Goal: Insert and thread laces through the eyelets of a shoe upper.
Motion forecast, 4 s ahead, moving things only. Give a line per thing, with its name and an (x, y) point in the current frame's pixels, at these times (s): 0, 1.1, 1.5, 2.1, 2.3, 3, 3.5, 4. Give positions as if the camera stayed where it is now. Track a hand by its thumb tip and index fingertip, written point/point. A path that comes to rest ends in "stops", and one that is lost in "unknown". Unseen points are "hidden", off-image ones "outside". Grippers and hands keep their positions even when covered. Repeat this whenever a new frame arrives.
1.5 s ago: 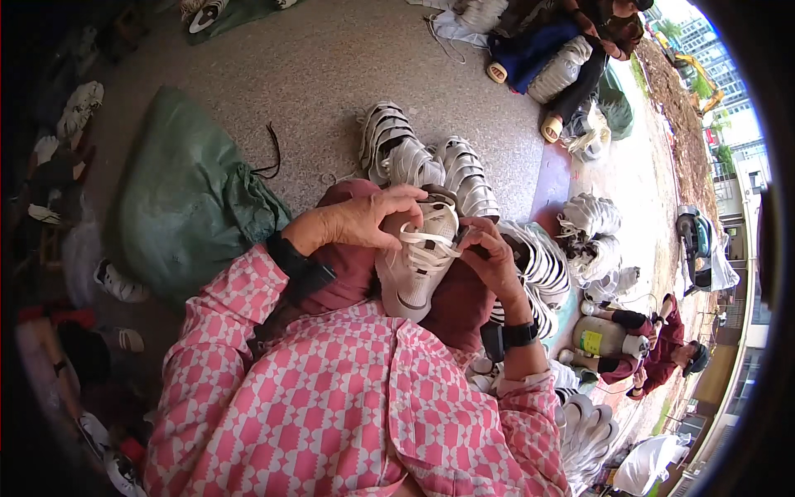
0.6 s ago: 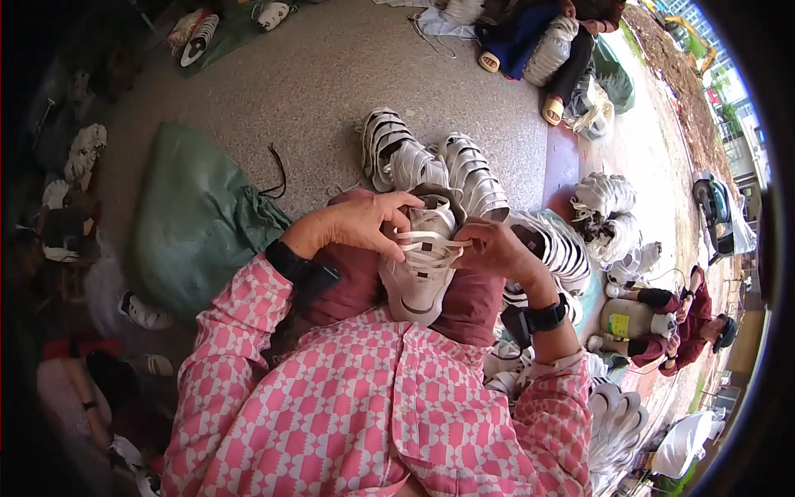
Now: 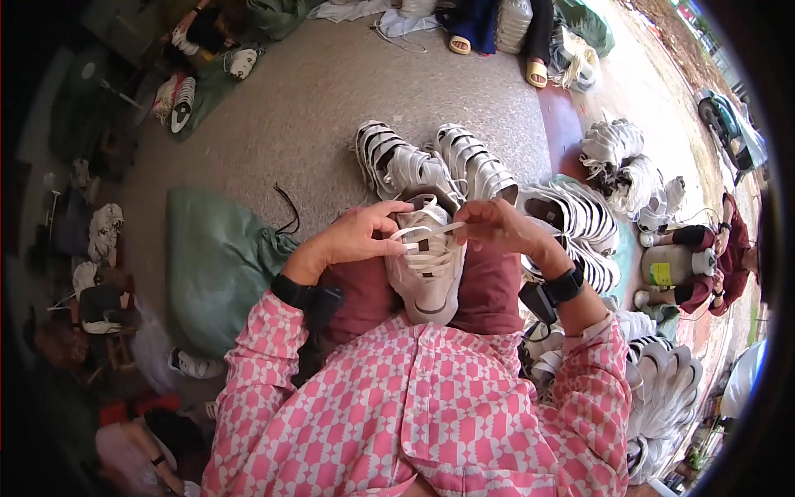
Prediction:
white shoelace: (427, 234) (429, 236) (436, 237) (442, 239) (443, 239) (453, 240) (455, 238) (430, 238)
left hand: (399, 254)/(394, 249) (412, 216)/(410, 220) (413, 219)/(409, 216) (436, 226)/(440, 217) (435, 225)/(436, 220) (442, 238)/(442, 232) (447, 220)/(440, 217) (446, 222)/(436, 223)
right hand: (461, 235)/(456, 230) (456, 243)/(464, 247) (476, 239)/(476, 243) (457, 249)/(459, 238) (459, 247)/(458, 236) (460, 239)/(464, 236) (460, 239)/(463, 238) (461, 243)/(459, 230)

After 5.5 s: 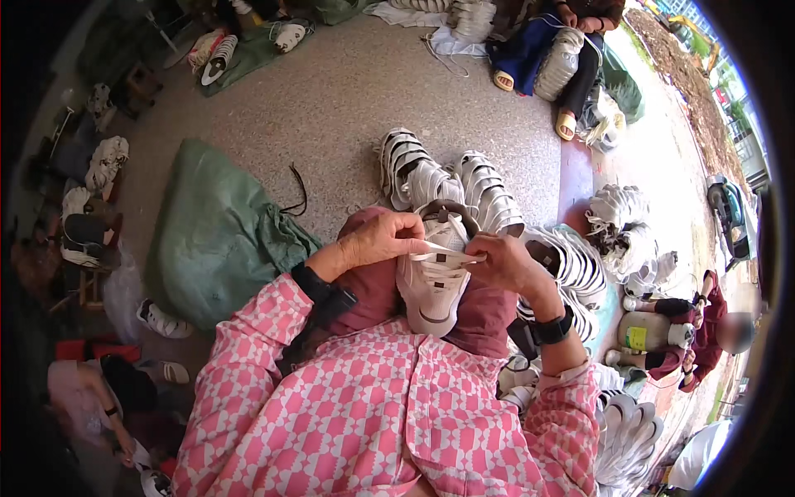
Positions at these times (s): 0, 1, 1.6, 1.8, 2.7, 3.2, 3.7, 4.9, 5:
white laced shoe upper: (435, 276) (436, 276) (437, 273) (436, 272) (438, 274) (463, 279) (446, 262) (445, 320) (448, 321)
white shoelace: (446, 253) (443, 257) (443, 256) (445, 252) (455, 255) (490, 288) (471, 272) hidden hidden
left hand: (425, 251)/(421, 242) (414, 266)/(415, 252) (418, 267)/(416, 253) (418, 236)/(419, 225) (461, 232)/(467, 211) (445, 228)/(428, 204) (438, 217)/(438, 210) (435, 250)/(448, 224) (424, 234)/(439, 204)
right hand: (471, 268)/(473, 255) (470, 265)/(474, 258) (466, 262)/(481, 253) (487, 248)/(486, 237) (469, 220)/(457, 216) (502, 271)/(488, 236) (485, 241)/(479, 216) (474, 332)/(469, 283) (474, 334)/(472, 286)

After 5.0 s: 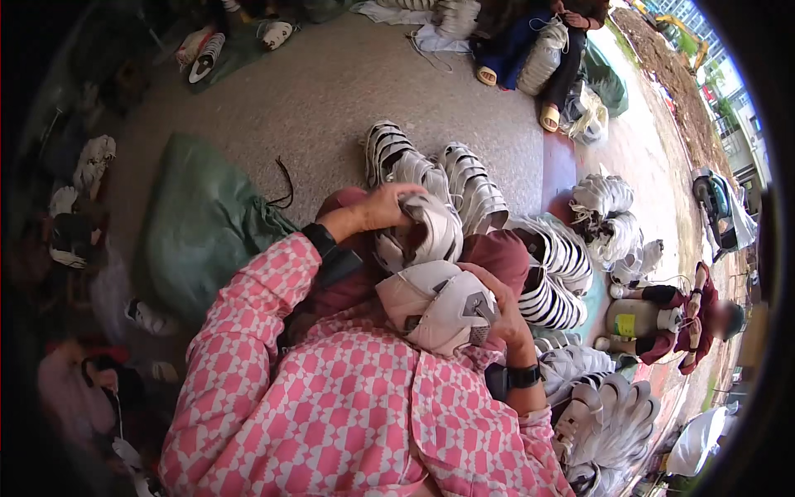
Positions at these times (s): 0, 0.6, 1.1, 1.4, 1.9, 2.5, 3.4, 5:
white laced shoe upper: (439, 306) (434, 260) hidden hidden hidden hidden hidden hidden
stack of unlaced white shoe uppers: (422, 232) (343, 191) (422, 238) (424, 247) (416, 229) (416, 252) (415, 253) (398, 247)
left hand: (411, 220)/(424, 191) (287, 161)/(300, 142) (419, 185)/(430, 178) (429, 199)/(421, 189) (430, 154)/(434, 159) (418, 203)/(405, 195) (432, 227)/(437, 205) (387, 193)/(392, 195)
right hand: (465, 317)/(460, 269) (444, 223)/(446, 212) (468, 205)/(460, 202) (481, 184)/(468, 178) (494, 197)/(454, 192) (458, 203)/(456, 187) (451, 206)/(441, 201) (483, 314)/(481, 317)

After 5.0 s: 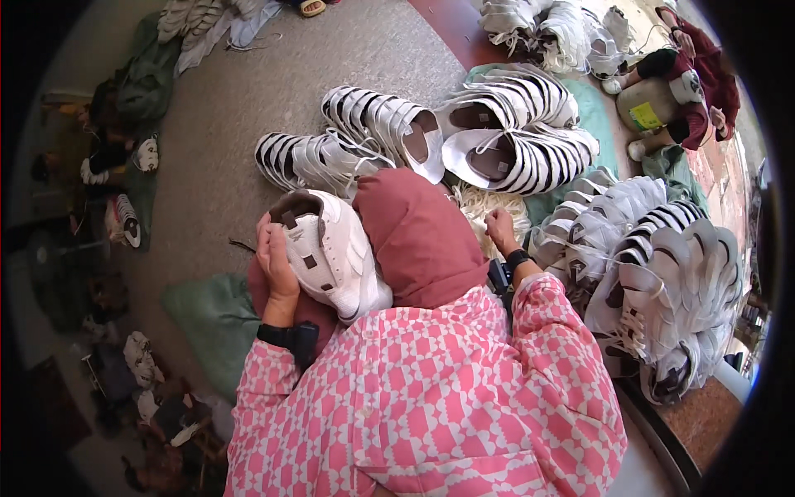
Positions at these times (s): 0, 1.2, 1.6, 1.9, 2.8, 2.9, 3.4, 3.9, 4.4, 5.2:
stack of unlaced white shoe uppers: (329, 252) (331, 248) (331, 248) (331, 248) (331, 248) (331, 248) (340, 250) (349, 240) (335, 249) (334, 247)
white shoelace: hidden (314, 284) (299, 280) (307, 282) (361, 280) (360, 279) (362, 275) (370, 270) (361, 275) (352, 277)
left hand: (274, 230)/(284, 223) (235, 351)/(251, 356) (195, 333)/(213, 352) (198, 327)/(211, 342) (207, 278)/(210, 272) (244, 236)/(247, 228) (296, 187)/(298, 183) (302, 181)/(308, 185) (287, 200)/(296, 194) (328, 248)/(323, 240)
right hand: (488, 214)/(488, 218) (487, 129)/(477, 137) (513, 135)/(513, 151) (537, 140)/(530, 148) (594, 86)/(583, 83) (497, 94)/(486, 99) (304, 163)/(319, 174) (322, 164)/(337, 175) (330, 159)/(330, 157) (370, 245)/(361, 239)

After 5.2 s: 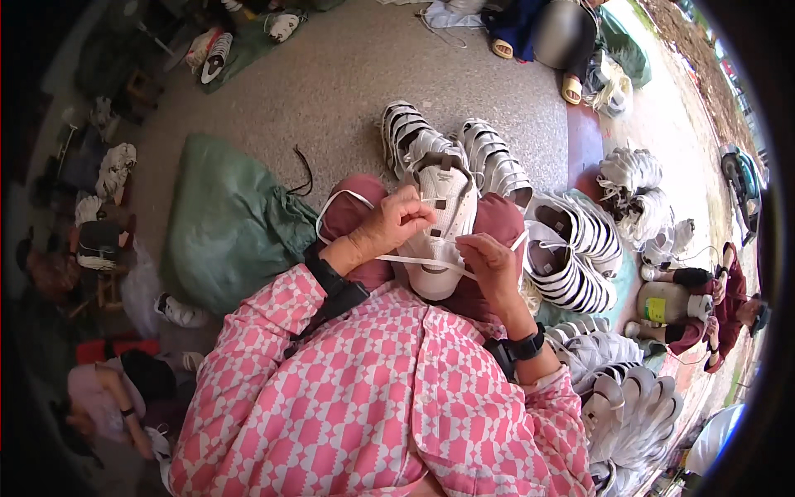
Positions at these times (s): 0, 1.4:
left hand: (429, 225)/(430, 216) (429, 244)/(434, 236)
right hand: (463, 250)/(461, 240) (450, 254)/(447, 253)

